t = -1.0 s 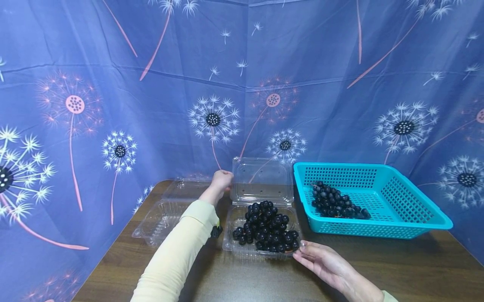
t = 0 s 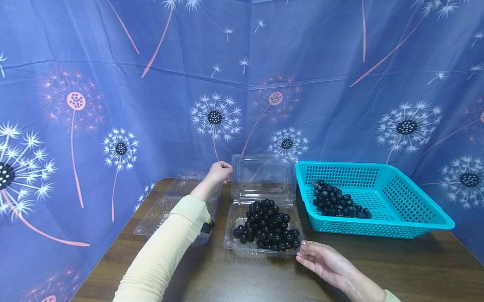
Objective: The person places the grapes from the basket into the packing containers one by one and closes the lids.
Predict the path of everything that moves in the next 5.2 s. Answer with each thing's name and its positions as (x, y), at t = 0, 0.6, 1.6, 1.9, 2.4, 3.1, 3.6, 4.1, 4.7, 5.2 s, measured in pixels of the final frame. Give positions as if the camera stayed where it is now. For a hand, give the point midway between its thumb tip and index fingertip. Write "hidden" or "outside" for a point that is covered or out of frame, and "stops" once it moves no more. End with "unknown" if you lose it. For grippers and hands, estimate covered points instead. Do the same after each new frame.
clear plastic clamshell container: (263, 212) (263, 213) (263, 214) (264, 214) (263, 214) (264, 216) (265, 219) (265, 221) (265, 224) (266, 225)
left hand: (236, 171) (236, 172) (237, 173) (237, 175) (237, 178) (240, 184) (242, 189) (242, 198) (242, 213) (244, 223)

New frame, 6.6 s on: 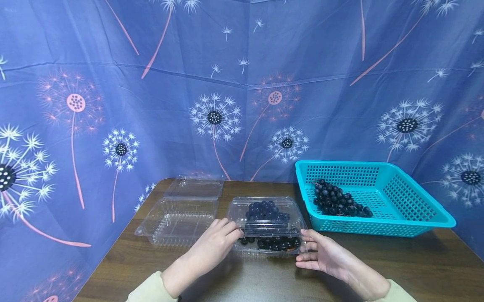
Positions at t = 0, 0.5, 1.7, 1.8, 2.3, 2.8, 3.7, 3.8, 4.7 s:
left hand: (243, 240) (242, 245) (240, 247) (240, 246) (238, 239) (231, 230) (235, 240) stops
right hand: (307, 236) (307, 241) (305, 249) stops

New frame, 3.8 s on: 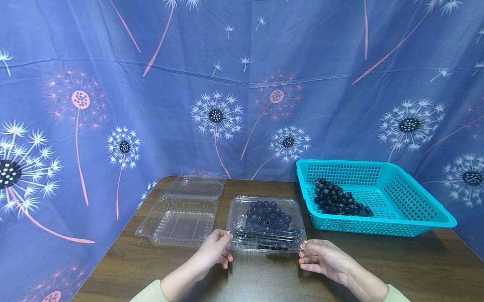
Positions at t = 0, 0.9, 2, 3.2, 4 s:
right hand: (307, 250) (307, 251) (307, 251) (308, 251) (318, 245)

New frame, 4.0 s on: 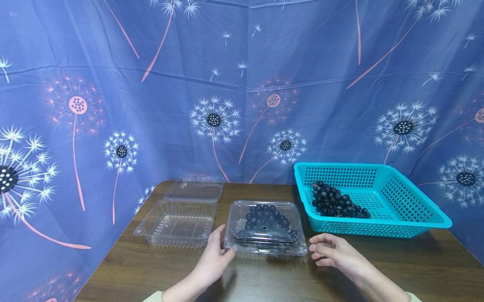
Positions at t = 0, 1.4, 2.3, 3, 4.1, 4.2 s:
clear plastic clamshell container: (265, 228) (265, 228) (264, 228) (265, 229) (264, 219) (264, 218)
left hand: (234, 239) (268, 240) (274, 246) (274, 247) (272, 233) (272, 232)
right hand: (316, 247) (338, 218) (335, 220) stops

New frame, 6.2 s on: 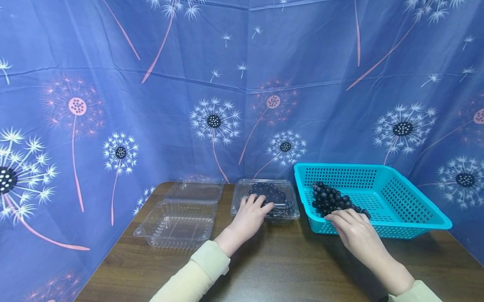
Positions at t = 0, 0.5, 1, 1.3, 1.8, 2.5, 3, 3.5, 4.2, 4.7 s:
clear plastic clamshell container: (265, 200) (265, 195) (266, 191) stops
left hand: (274, 210) (274, 203) (273, 198) (273, 196) (273, 195) (273, 196) (271, 200) (267, 205) (259, 215) (248, 216)

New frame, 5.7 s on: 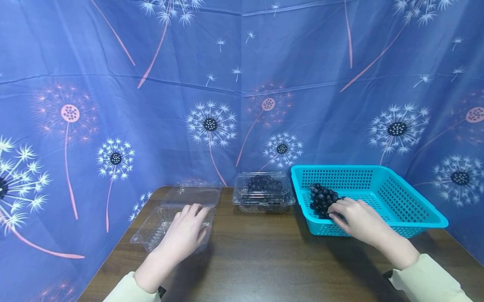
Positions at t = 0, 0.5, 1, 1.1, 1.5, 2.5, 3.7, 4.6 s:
clear plastic clamshell container: (177, 221) (177, 221) (177, 221) (177, 221) (177, 221) (179, 222) (182, 223) (188, 221)
left hand: (211, 220) (190, 221) (171, 223) (166, 223) (155, 226) (144, 228) (148, 231) (153, 227)
right hand: (336, 219) (336, 209) (332, 208) (332, 209) (334, 209) (334, 210) (336, 215) (331, 210)

